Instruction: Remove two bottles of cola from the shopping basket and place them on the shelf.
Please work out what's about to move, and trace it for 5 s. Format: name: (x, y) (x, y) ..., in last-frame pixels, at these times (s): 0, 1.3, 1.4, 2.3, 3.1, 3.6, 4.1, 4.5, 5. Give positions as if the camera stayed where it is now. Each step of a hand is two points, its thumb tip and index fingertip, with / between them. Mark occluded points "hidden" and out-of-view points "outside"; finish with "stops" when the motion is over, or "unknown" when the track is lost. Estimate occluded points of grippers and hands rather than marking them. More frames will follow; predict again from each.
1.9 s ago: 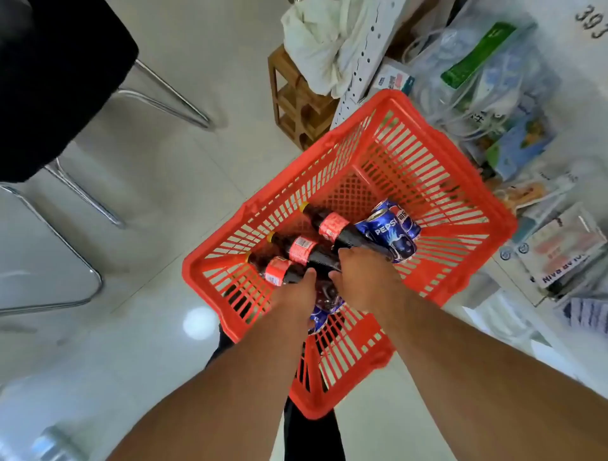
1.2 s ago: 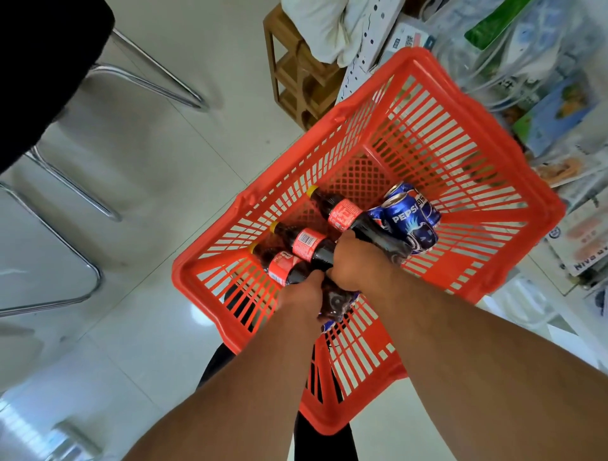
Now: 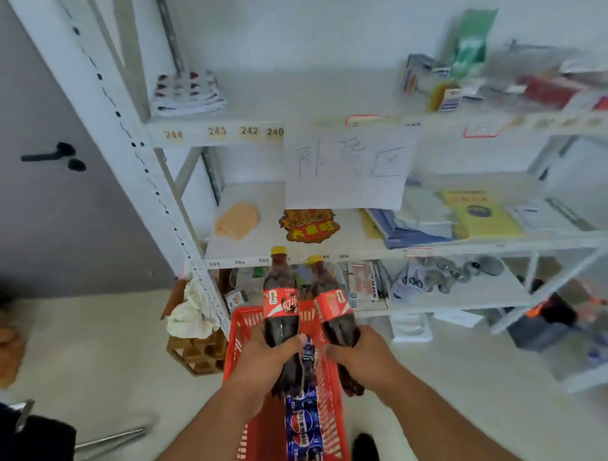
cola bottle with yellow cap: (282, 321) outside outside hidden hidden hidden hidden hidden hidden
left hand: (311, 333)/(294, 319) outside outside unknown

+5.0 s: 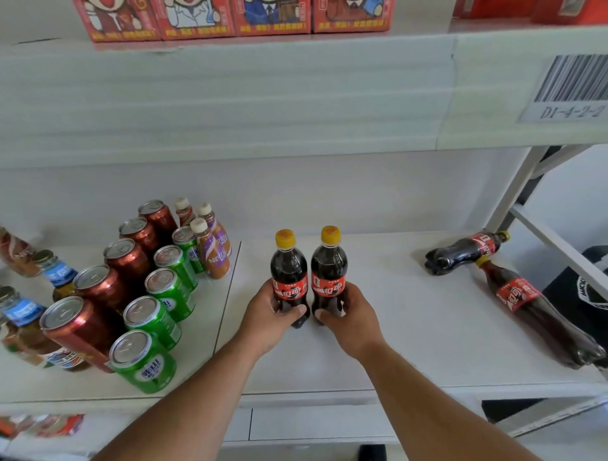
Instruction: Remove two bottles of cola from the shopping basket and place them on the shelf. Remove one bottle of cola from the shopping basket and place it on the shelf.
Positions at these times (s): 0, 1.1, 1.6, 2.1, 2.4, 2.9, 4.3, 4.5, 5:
cola bottle with yellow cap: (291, 282) (286, 254) (287, 237) (286, 236) (286, 236) (286, 236) hidden hidden hidden
cola bottle with yellow cap: (329, 279) (318, 252) (317, 235) (316, 235) (316, 235) (316, 235) hidden hidden hidden
left hand: (304, 308)/(292, 279) (293, 291)/(289, 273) (293, 273)/(289, 256) (288, 277)/(264, 256) (274, 303)/(252, 275) (227, 373)/(194, 338) unknown
right hand: (322, 312)/(332, 289) (317, 286)/(321, 271) (316, 268)/(320, 254) (318, 276)/(332, 262) (292, 298)/(316, 278) (231, 366)/(250, 315) unknown

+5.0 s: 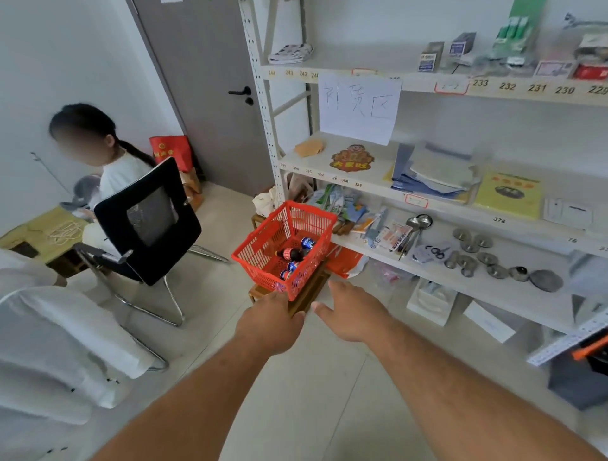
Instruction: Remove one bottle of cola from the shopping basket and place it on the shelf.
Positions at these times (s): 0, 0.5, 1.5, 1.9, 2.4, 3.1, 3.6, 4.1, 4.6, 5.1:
cola bottle with yellow cap: (292, 255) (292, 255) (292, 255) (292, 255) (292, 255) (292, 251) (287, 230) (287, 178) (296, 146) (332, 163)
left hand: (305, 309)/(291, 298) (263, 253)/(257, 258) (277, 226)/(271, 231) (276, 225)/(271, 236) (284, 241)/(280, 250) (290, 246)/(293, 257) (290, 223)/(293, 233) (293, 174)/(294, 176) (298, 147)/(303, 144) (330, 167)/(345, 160)
right hand: (312, 302)/(329, 285) (272, 254)/(286, 249) (292, 220)/(301, 222) (287, 226)/(296, 226) (292, 239)/(299, 234) (301, 259)/(304, 251) (286, 233)/(287, 235) (281, 185)/(284, 187) (286, 160)/(290, 155) (316, 181)/(325, 178)

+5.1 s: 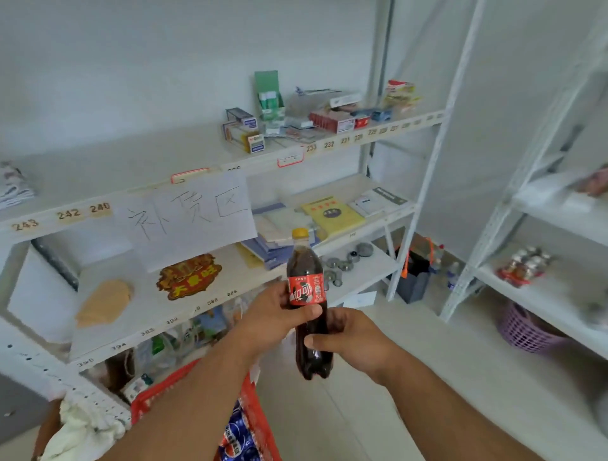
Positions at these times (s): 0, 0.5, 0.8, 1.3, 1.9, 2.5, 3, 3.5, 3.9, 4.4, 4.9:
cola bottle with yellow cap: (309, 304) (560, 305) outside outside outside outside outside outside outside outside outside
left hand: (321, 311)/(314, 289) (578, 322)/(564, 291) outside outside outside outside outside outside outside outside outside
right hand: (311, 344)/(308, 329) (552, 346)/(548, 330) outside outside outside outside outside outside outside outside outside

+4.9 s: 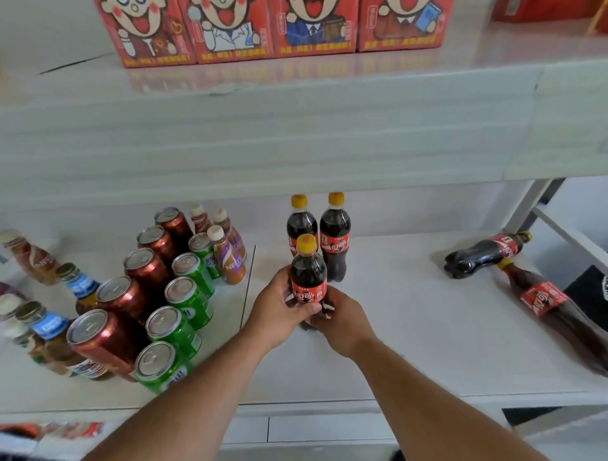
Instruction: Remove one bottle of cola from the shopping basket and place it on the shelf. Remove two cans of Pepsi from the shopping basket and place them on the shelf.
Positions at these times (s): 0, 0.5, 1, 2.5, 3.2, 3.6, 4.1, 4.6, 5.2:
cola bottle with yellow cap: (308, 285) (306, 285) (307, 282) (303, 267) (303, 267) hidden hidden hidden hidden
left hand: (316, 309)/(306, 269) (307, 315)/(301, 280) (294, 290)/(307, 285) (288, 296)/(277, 286) outside unknown
right hand: (310, 315)/(306, 300) (320, 304)/(317, 292) (326, 290)/(311, 301) (315, 298)/(314, 323) outside unknown

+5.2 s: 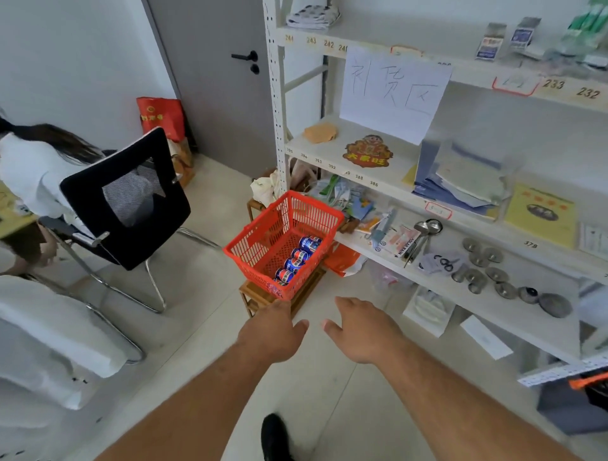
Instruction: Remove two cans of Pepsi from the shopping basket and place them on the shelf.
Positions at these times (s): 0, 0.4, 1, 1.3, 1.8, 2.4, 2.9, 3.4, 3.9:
left hand: (310, 319)/(293, 312) (284, 271)/(274, 272) (295, 236)/(286, 241) (290, 234)/(284, 239) (286, 240)/(286, 246) (298, 248)/(297, 252) (298, 255)/(293, 261) (301, 263)/(300, 267) (307, 262)/(294, 270)
right hand: (324, 318)/(339, 295) (299, 271)/(314, 258) (316, 227)/(323, 223) (309, 222)/(317, 222) (302, 223)/(309, 224) (309, 234)/(312, 233) (311, 242)/(313, 239) (313, 249)/(316, 244) (309, 254)/(316, 249)

